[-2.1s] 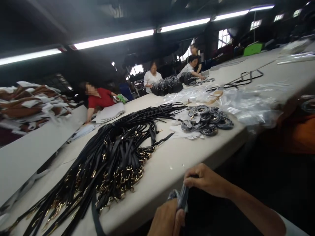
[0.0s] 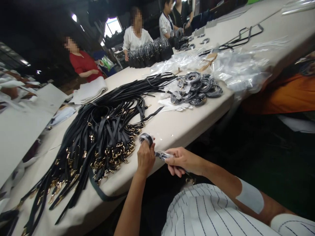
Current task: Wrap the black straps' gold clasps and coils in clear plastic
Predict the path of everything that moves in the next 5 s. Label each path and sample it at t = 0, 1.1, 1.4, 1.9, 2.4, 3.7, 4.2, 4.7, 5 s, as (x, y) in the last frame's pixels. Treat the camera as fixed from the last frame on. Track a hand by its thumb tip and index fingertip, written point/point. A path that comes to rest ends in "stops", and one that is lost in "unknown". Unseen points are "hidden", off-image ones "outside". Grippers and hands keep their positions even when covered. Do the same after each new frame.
black strap in clear plastic sleeve: (147, 140) (175, 155) (170, 139) (168, 133) (166, 135) (168, 149) (167, 150) (154, 160) (161, 159)
left hand: (154, 144)/(155, 140) (176, 160)/(182, 173) (166, 140)/(178, 140) (159, 127)/(169, 126) (171, 137)/(173, 133) (173, 151)/(173, 148) (162, 151)/(168, 147) (145, 154)/(156, 154) (155, 149)/(164, 156)
right hand: (163, 159)/(162, 160) (178, 144)/(170, 136) (182, 142)/(172, 138) (181, 138)/(175, 140) (170, 145)/(168, 152) (176, 163)/(176, 162) (174, 169)/(172, 166) (184, 158)/(177, 150) (168, 161)/(156, 134)

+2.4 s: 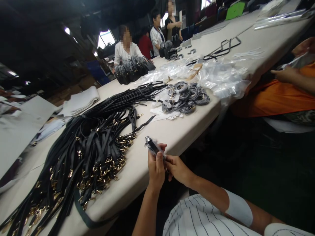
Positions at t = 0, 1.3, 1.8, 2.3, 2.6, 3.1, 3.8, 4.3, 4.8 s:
black strap in clear plastic sleeve: (154, 148) (157, 163) (156, 165) (140, 179) (147, 178) (149, 159) (169, 188) (175, 170) (165, 168)
left hand: (159, 151)/(161, 145) (162, 165)/(163, 161) (151, 166)/(157, 160) (131, 172)/(142, 172) (141, 167)/(150, 174) (138, 156)/(151, 156) (170, 186)/(168, 175) (173, 166)/(171, 157) (160, 165)/(159, 160)
right hand: (158, 159)/(158, 165) (165, 178)/(166, 176) (163, 185)/(160, 183) (171, 173)/(164, 165) (153, 181)/(141, 151) (155, 154)/(152, 141) (169, 185)/(159, 170) (174, 165)/(168, 151) (166, 162)/(164, 151)

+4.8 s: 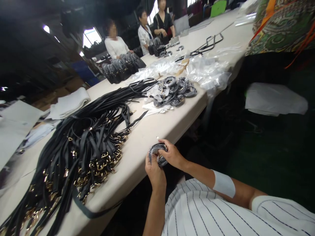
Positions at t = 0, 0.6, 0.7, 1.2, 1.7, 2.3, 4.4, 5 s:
black strap in clear plastic sleeve: (158, 155) (156, 154) (156, 152) (155, 153) (151, 158) (146, 154) (130, 146) (131, 147)
left hand: (154, 153)/(153, 149) (154, 151)/(151, 143) (153, 149)/(150, 143) (151, 153)/(151, 145) (152, 156)/(151, 159) (138, 149)/(149, 151) (137, 149)/(137, 150) (138, 150)/(136, 149)
right hand: (160, 150)/(157, 141) (157, 149)/(147, 141) (155, 148)/(149, 138) (154, 149)/(148, 147) (150, 154)/(145, 152) (148, 148)/(140, 146) (146, 171)/(149, 178) (150, 115)/(152, 114)

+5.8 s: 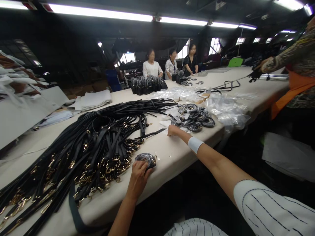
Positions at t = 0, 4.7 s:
small white wrapping piece: (167, 132) (162, 160)
left hand: (152, 168)/(151, 164) (151, 161)/(147, 157)
right hand: (167, 133)/(169, 132) (155, 163)/(159, 157)

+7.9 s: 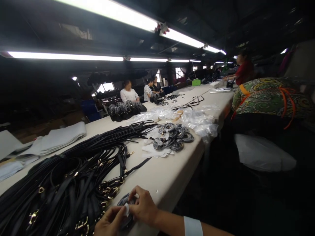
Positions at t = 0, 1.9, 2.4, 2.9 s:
black strap in clear plastic sleeve: (127, 210) (173, 124) (169, 126) (167, 128)
right hand: (128, 208)/(128, 202) (175, 127)/(174, 121) (176, 121)/(174, 121) (162, 189)/(157, 187)

